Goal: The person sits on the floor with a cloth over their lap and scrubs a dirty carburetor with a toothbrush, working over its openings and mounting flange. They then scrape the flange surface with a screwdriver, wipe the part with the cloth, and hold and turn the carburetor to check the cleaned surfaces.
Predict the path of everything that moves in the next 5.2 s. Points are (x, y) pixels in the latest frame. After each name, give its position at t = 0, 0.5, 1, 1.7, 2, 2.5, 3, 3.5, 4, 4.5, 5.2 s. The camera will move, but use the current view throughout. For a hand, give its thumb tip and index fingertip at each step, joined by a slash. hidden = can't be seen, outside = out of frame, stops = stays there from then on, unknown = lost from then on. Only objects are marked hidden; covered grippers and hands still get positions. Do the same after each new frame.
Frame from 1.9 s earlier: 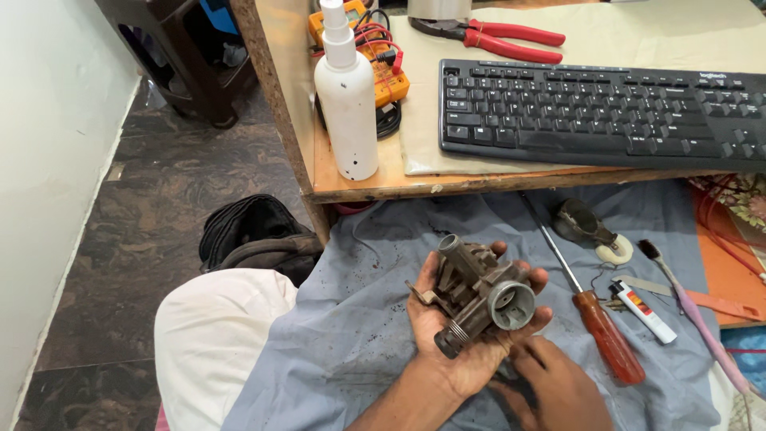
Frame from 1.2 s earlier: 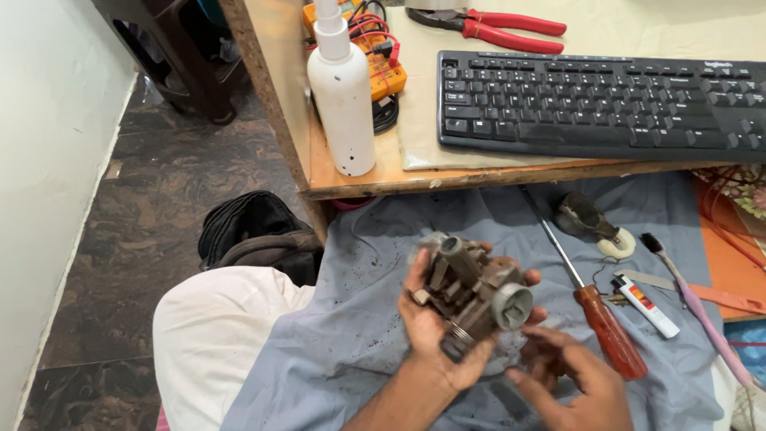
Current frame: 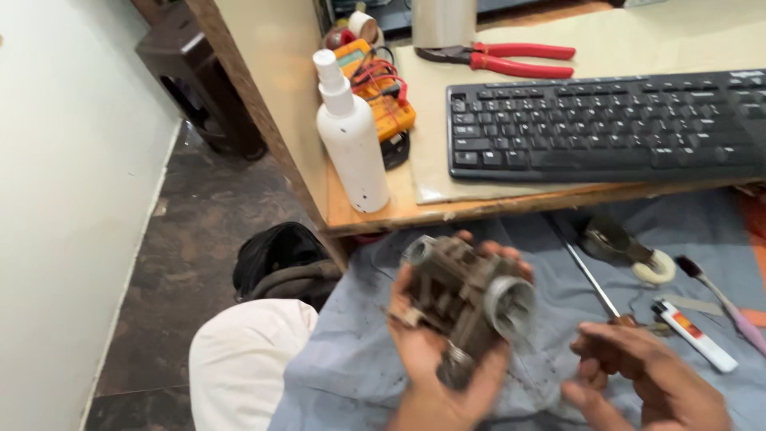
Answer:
dirty metal carburetor body: (464, 302) (522, 319) (514, 327) (518, 327) (517, 334) (517, 313) (497, 307) stops
metal carburetor float bowl: (609, 241) (609, 241) (609, 241) (609, 241) (609, 241) (609, 241) (609, 241) (609, 241) (613, 252) (611, 262) (580, 286)
left hand: (407, 269)/(463, 242) (408, 274)/(465, 249) (455, 293)/(502, 278) (475, 306)/(515, 293) (480, 326)/(519, 316) (459, 348)/(444, 306) (477, 319)/(467, 284) (456, 309)/(451, 287) (451, 299)/(454, 285) (455, 298)/(460, 290) (459, 299)/(466, 296)
right hand: (581, 365)/(591, 325) (560, 351)/(558, 310) (611, 353)/(608, 306) (573, 303)/(570, 277) (533, 348)/(545, 279) (495, 348)/(513, 279) (485, 359)/(494, 277) (594, 299)/(623, 251) (632, 285)/(656, 238) (624, 301)/(641, 251) (597, 314)/(596, 281)

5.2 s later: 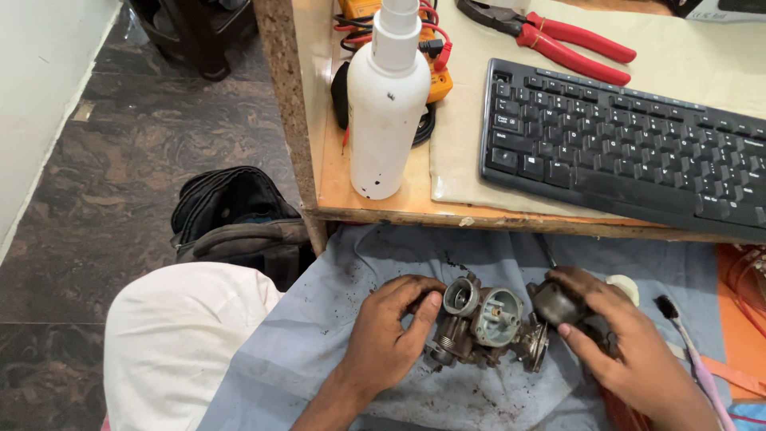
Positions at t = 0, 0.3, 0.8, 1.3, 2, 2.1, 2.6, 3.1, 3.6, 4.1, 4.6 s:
metal carburetor float bowl: (559, 304) (560, 304) (559, 334) (530, 333) (542, 327) (539, 325) (521, 328) (532, 330) (546, 325) (533, 327) (529, 327)
left hand: (437, 297)/(443, 294) (436, 298)/(442, 295) (452, 333)/(445, 272) (493, 378)/(477, 292) (496, 378)/(478, 297) (495, 381)/(478, 296) (488, 387)/(479, 296) (490, 383)/(487, 310) (487, 380)/(487, 319) (492, 382)/(488, 307) (488, 384)/(495, 307)
right hand: (560, 328)/(566, 295) (565, 326)/(567, 293) (585, 318)/(581, 288) (552, 306)/(561, 312) (552, 360)/(564, 299) (549, 361)/(555, 300) (533, 366)/(535, 304) (547, 365)/(549, 307) (546, 347)/(560, 291) (539, 361)/(556, 292) (533, 363)/(559, 295)

